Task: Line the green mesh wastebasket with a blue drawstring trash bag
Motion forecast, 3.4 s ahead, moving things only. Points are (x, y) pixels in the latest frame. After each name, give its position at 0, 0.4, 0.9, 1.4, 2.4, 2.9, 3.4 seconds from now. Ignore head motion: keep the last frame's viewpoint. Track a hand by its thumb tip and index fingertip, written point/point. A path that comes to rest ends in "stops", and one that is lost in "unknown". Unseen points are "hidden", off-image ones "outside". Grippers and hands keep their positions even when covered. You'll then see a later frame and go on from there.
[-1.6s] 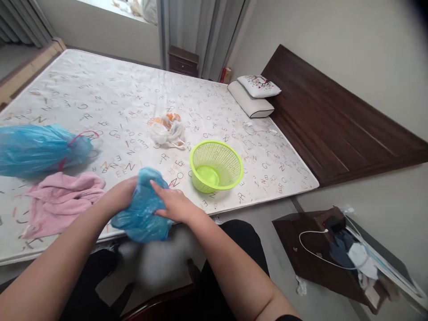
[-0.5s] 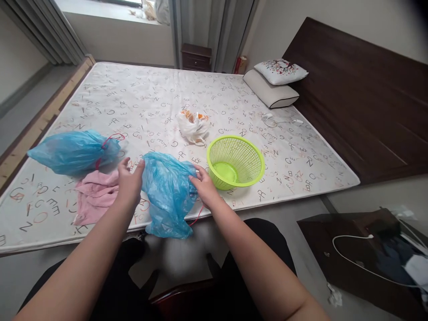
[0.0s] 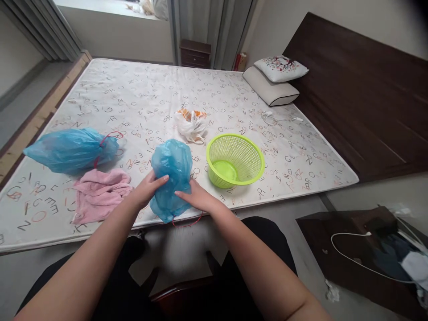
blue drawstring trash bag: (171, 178) (185, 184) (179, 180) (174, 174) (188, 153) stops
blue drawstring trash bag: (70, 150) (70, 150) (70, 150) (70, 150) (70, 150) (86, 149) (109, 140)
left hand: (170, 175)/(172, 168) (175, 179)/(168, 163) (179, 189)/(180, 183) (169, 174)/(156, 157) unknown
right hand: (174, 192)/(178, 177) (192, 174)/(190, 172) (195, 169)/(195, 159) (191, 171)/(194, 167) (176, 195)/(178, 193) (175, 208)/(178, 204) (171, 193)/(170, 187)

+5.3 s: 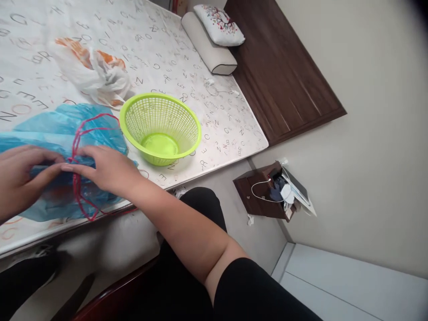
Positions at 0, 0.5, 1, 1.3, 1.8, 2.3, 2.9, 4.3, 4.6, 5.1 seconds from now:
blue drawstring trash bag: (57, 183) (42, 181) (37, 189) (35, 189) (46, 187) (50, 180) (51, 185) (26, 191) (18, 198) (5, 191)
right hand: (61, 160)/(76, 157) (96, 157)/(89, 151) (67, 163)/(67, 147) (68, 167)/(75, 168) (81, 163)/(82, 163) outside outside (71, 176)/(62, 175) (61, 187)/(42, 177) (93, 180)/(83, 179)

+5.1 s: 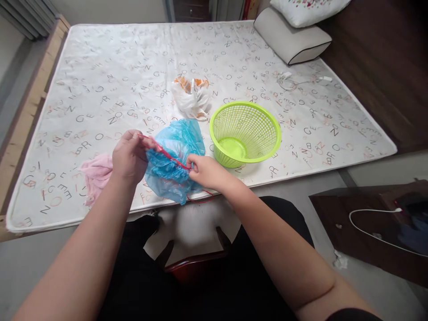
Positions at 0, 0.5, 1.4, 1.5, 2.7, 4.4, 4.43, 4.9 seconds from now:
blue drawstring trash bag: (169, 172) (163, 167) (170, 175) (169, 176) (173, 169) (156, 161) (157, 161) (166, 172)
left hand: (142, 130)/(140, 139) (95, 124)/(102, 126) (165, 146)/(147, 123) (163, 147)/(146, 123) (151, 146)/(134, 137) (127, 126)/(145, 134) (127, 126)/(145, 134) (138, 137)/(146, 142)
right hand: (193, 171)/(189, 170) (192, 161)/(195, 158) (173, 173)/(179, 174) (178, 169)/(182, 172) (204, 138)/(206, 136) (181, 175)/(162, 162) (180, 177)/(161, 165) (192, 175)/(187, 172)

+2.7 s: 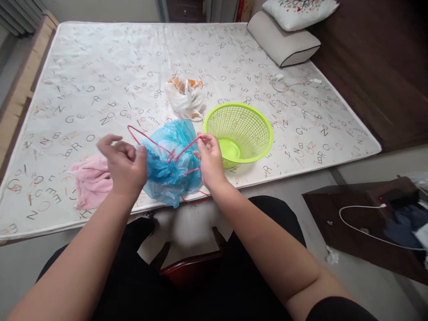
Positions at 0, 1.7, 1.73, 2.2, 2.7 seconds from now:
blue drawstring trash bag: (167, 171) (150, 163) (150, 163) (160, 174) (165, 176)
left hand: (144, 147)/(127, 139) (119, 128)/(138, 136) (119, 128)/(138, 136) (131, 138)/(139, 144) (150, 156)/(147, 149)
right hand: (198, 140)/(200, 138) (175, 176)/(156, 164) (174, 178)/(154, 167) (187, 176)/(182, 174) (185, 174)/(181, 169)

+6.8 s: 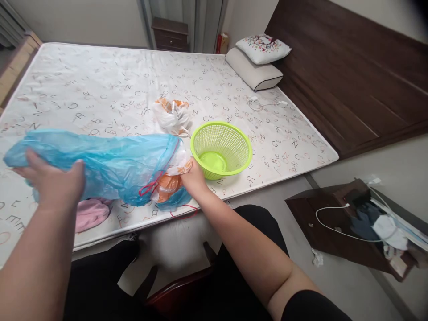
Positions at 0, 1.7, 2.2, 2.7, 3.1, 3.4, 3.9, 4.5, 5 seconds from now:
blue drawstring trash bag: (175, 202) (175, 202) (175, 202) (175, 202) (175, 202) (175, 202) (160, 182) (159, 185) (162, 188)
blue drawstring trash bag: hidden hidden hidden (127, 177) (119, 172) stops
white and orange plastic bag: (171, 177) (160, 226) (65, 149) (89, 135) stops
right hand: (175, 168)/(178, 161) (163, 204)/(176, 204) (152, 170)/(148, 155) (187, 204)/(180, 206) (186, 204)/(180, 204) (179, 196)/(176, 194) (168, 178)/(167, 167) (167, 182)/(167, 164) (171, 173)/(173, 165)

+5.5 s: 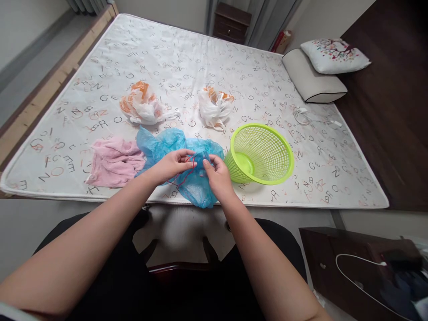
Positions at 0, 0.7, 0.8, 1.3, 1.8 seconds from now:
left hand: (197, 166)/(195, 157) (186, 159)/(188, 155) (187, 161)/(191, 153) stops

